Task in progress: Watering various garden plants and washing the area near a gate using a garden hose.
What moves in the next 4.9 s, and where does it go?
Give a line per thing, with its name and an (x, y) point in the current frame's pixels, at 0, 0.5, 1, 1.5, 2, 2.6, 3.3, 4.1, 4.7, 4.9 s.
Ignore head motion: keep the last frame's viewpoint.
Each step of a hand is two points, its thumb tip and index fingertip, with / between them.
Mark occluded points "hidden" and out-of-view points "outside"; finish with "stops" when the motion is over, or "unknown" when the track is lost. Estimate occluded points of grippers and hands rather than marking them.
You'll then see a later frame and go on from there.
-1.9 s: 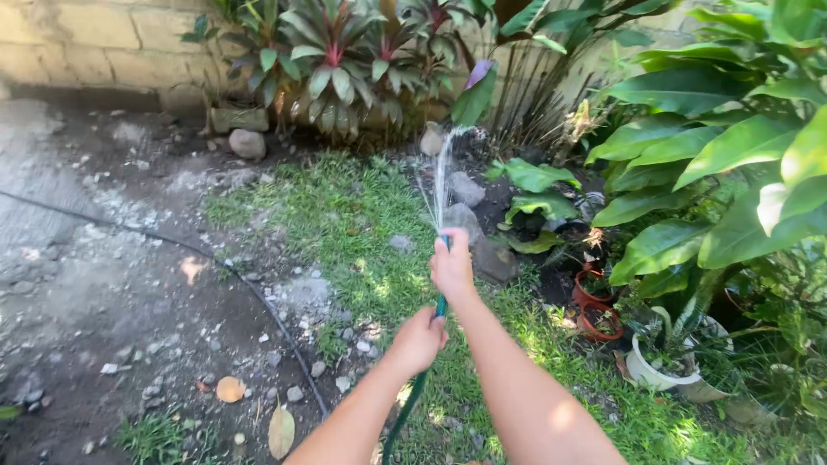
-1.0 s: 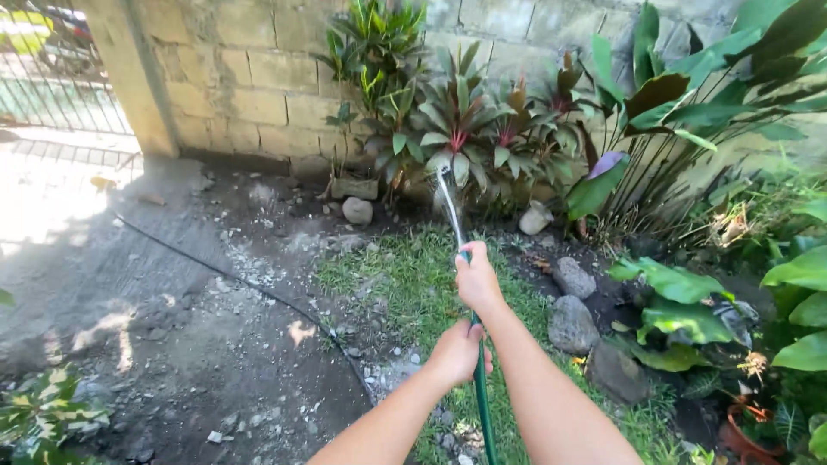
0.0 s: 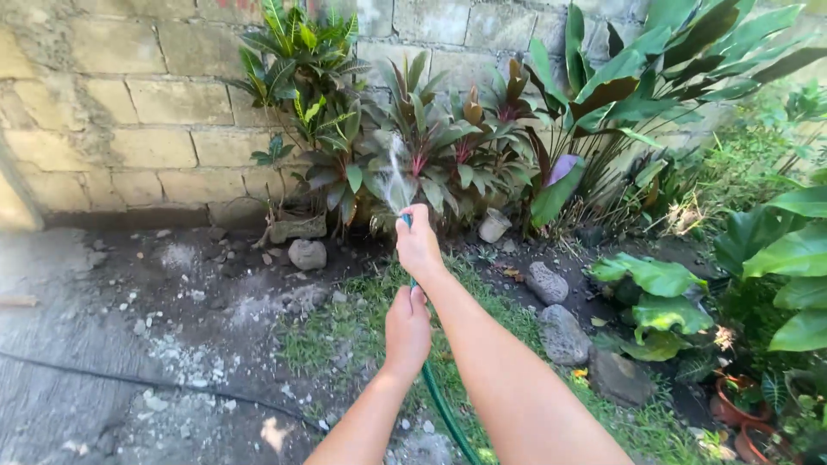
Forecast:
green garden hose: (428, 377) (437, 354) (445, 383) (445, 394) (446, 411) (439, 405) (437, 368) (448, 339) (444, 330) (438, 331)
left hand: (416, 289)/(422, 302) (435, 285)/(441, 303) (451, 305)/(457, 321) (452, 313)/(459, 333) (455, 328)/(460, 348) (435, 325)/(447, 350) (419, 279)/(435, 301) (427, 253)/(444, 279) (417, 252)/(435, 275) (414, 254)/(432, 279)
right hand: (402, 220)/(408, 212) (421, 235)/(425, 230) (437, 249)/(441, 244) (440, 254)/(443, 249) (440, 274)/(444, 272) (421, 283)/(425, 278) (401, 232)/(404, 225) (407, 205)/(411, 198) (387, 208)/(390, 202) (389, 211)/(392, 205)

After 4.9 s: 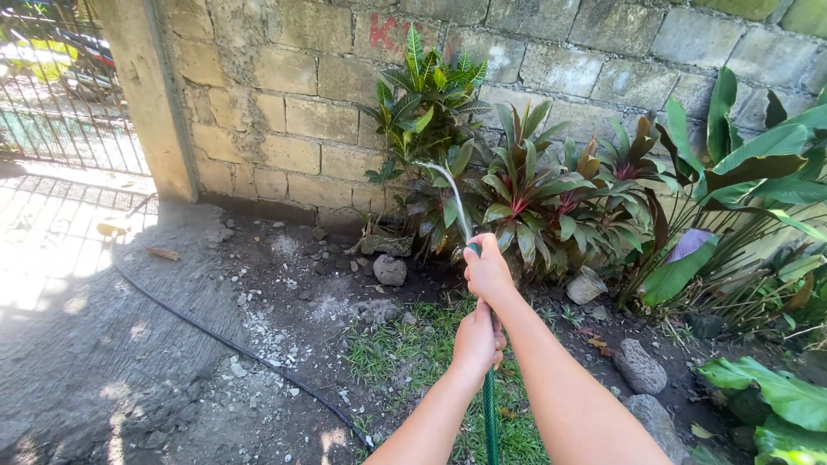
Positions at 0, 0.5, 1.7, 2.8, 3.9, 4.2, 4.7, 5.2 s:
green garden hose: (488, 384) (480, 393) (455, 413) (471, 431) (468, 445) (481, 458) outside (500, 461)
left hand: (481, 297)/(494, 327) (466, 306)/(482, 335) (450, 328)/(462, 356) (471, 345)/(482, 373) (478, 361)/(486, 390) (499, 376)/(503, 411) (522, 387)/(524, 420) (530, 376)/(532, 412)
right hand: (465, 249)/(470, 244) (443, 264)/(447, 259) (436, 286)/(441, 283) (459, 299)/(463, 297) (468, 315)/(473, 312) (498, 328)/(504, 326) (527, 334)/(535, 332) (532, 325)/(540, 322)

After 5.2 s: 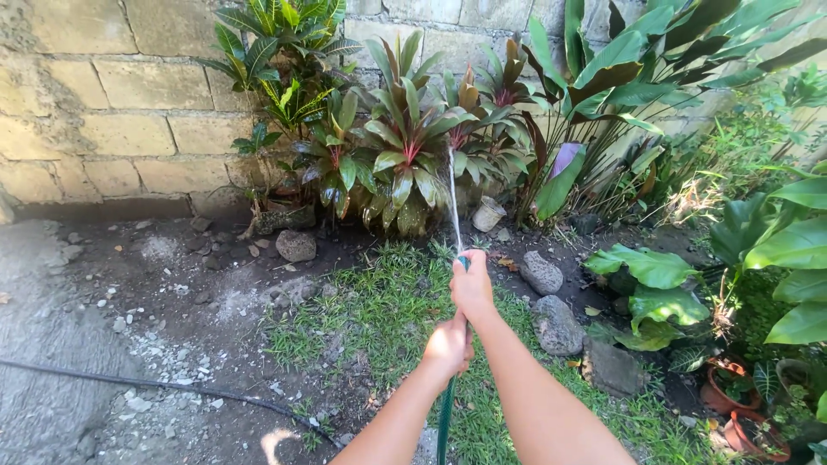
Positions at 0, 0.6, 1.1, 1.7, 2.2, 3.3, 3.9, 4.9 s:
left hand: (461, 308)/(468, 339) (467, 305)/(473, 336) (471, 302)/(479, 330) (474, 305)/(481, 338) (472, 316)/(475, 345) (460, 318)/(467, 349) (448, 296)/(459, 324) (435, 289)/(450, 316)
right hand: (454, 262)/(461, 257) (464, 256)/(471, 251) (468, 251)/(475, 247) (469, 260)/(473, 254) (465, 268)/(472, 264) (450, 270)/(454, 267) (439, 244)/(444, 239) (416, 238)/(422, 232)

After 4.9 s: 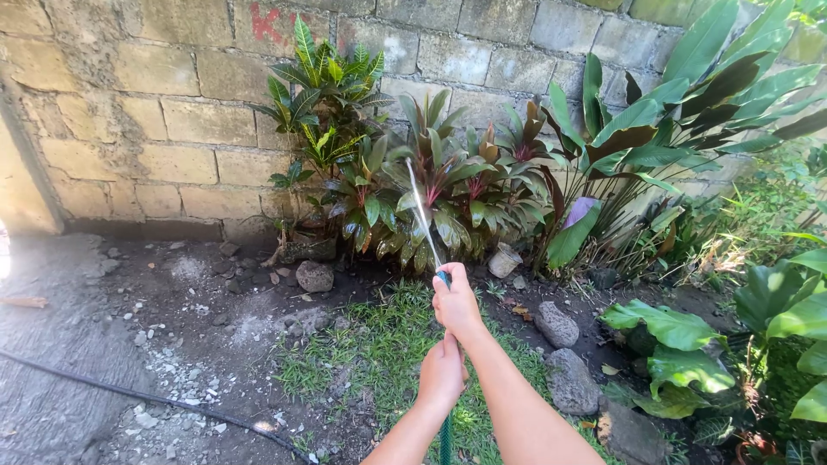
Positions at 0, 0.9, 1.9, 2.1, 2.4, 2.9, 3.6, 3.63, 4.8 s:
green garden hose: (446, 424) (473, 440) (488, 455) (488, 458) (489, 456) (489, 452) outside outside outside
left hand: (448, 331)/(462, 360) (499, 341)/(504, 378) (518, 361)/(523, 398) (519, 359)/(524, 397) (519, 355)/(522, 394) (521, 358)/(524, 394) (546, 378)/(548, 416) (548, 377)/(549, 416) (585, 394)/(581, 433)
right hand: (433, 279)/(438, 273) (500, 287)/(508, 284) (515, 310)/(522, 304) (519, 302)/(527, 297) (522, 302)/(530, 298) (526, 302)/(534, 298) (554, 322)/(563, 319) (556, 322)/(566, 319) (601, 334)/(611, 332)

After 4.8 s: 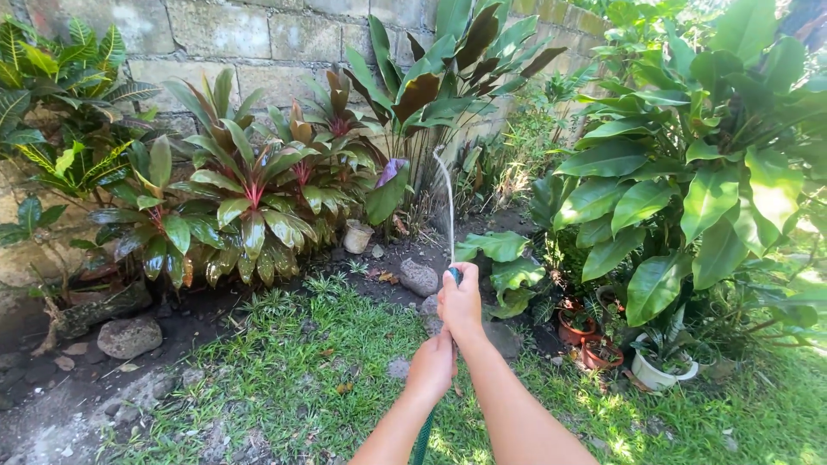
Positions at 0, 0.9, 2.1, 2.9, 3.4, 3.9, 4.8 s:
green garden hose: (426, 424) (433, 430) (440, 434) (443, 440) (440, 441) (442, 436) (440, 452)
left hand: (447, 327)/(453, 359) (452, 340)/(457, 372) (467, 343)/(472, 375) (471, 340)/(477, 372) (465, 344)/(469, 375) (470, 327)/(474, 364) (457, 357)/(465, 389)
right hand: (445, 273)/(451, 268) (443, 291)/(449, 289) (467, 295)/(475, 291) (468, 287)/(475, 283) (461, 291)/(468, 288) (473, 274)/(479, 273) (449, 309)/(454, 309)

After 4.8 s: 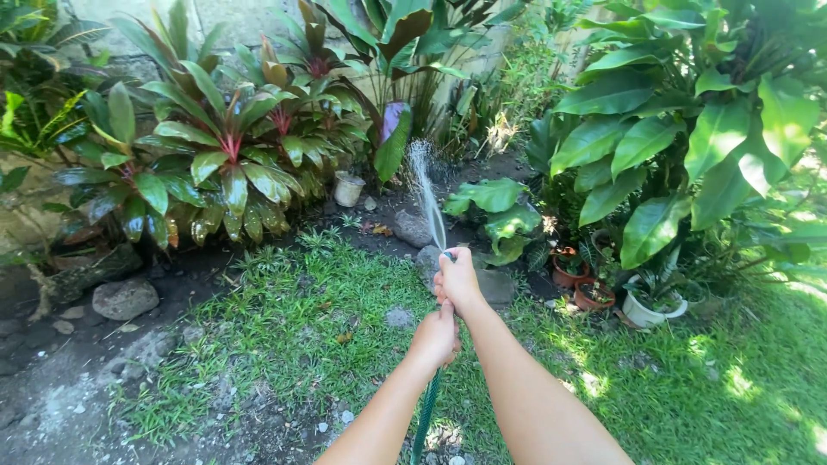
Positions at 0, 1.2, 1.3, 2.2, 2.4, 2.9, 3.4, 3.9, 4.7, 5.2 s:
green garden hose: (432, 387) (428, 360) (427, 358) (421, 359) (418, 360) (421, 361) (434, 366) (425, 381) (425, 384) (431, 386)
left hand: (447, 301)/(456, 330) (441, 271)/(450, 303) (440, 268)/(449, 299) (429, 271)/(438, 300) (426, 274)/(435, 302) (434, 275)/(442, 304) (452, 281)/(460, 310) (435, 297)/(444, 326) (436, 298)/(445, 327) (448, 299)/(457, 329)
right hand: (439, 256)/(444, 255) (435, 221)/(441, 217) (436, 217)/(442, 213) (421, 223)/(427, 218) (415, 228)/(423, 224) (425, 229)/(432, 227) (445, 236)/(452, 234) (424, 254)/(429, 253) (423, 256)/(429, 253) (438, 256)/(445, 254)

